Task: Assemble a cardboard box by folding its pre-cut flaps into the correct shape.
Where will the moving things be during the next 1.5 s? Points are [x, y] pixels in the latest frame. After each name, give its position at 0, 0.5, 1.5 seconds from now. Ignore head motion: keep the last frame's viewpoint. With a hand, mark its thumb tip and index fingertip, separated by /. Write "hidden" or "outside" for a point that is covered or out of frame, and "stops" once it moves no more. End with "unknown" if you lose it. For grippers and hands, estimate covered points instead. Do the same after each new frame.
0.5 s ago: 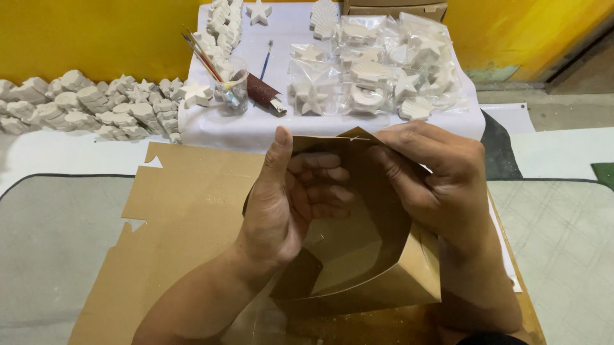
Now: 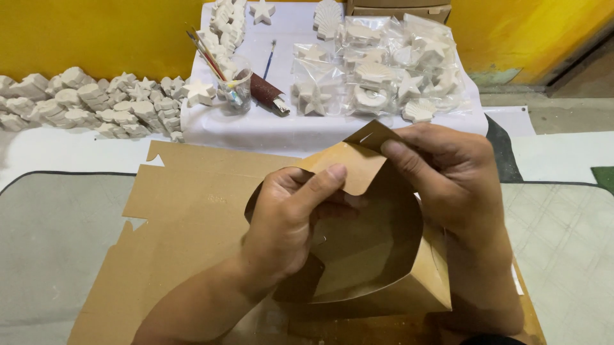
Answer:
left hand: [342, 168]/[350, 193] [358, 174]/[325, 202] [344, 171]/[324, 208]
right hand: [387, 146]/[379, 141] [402, 144]/[390, 139] [387, 147]/[377, 143]

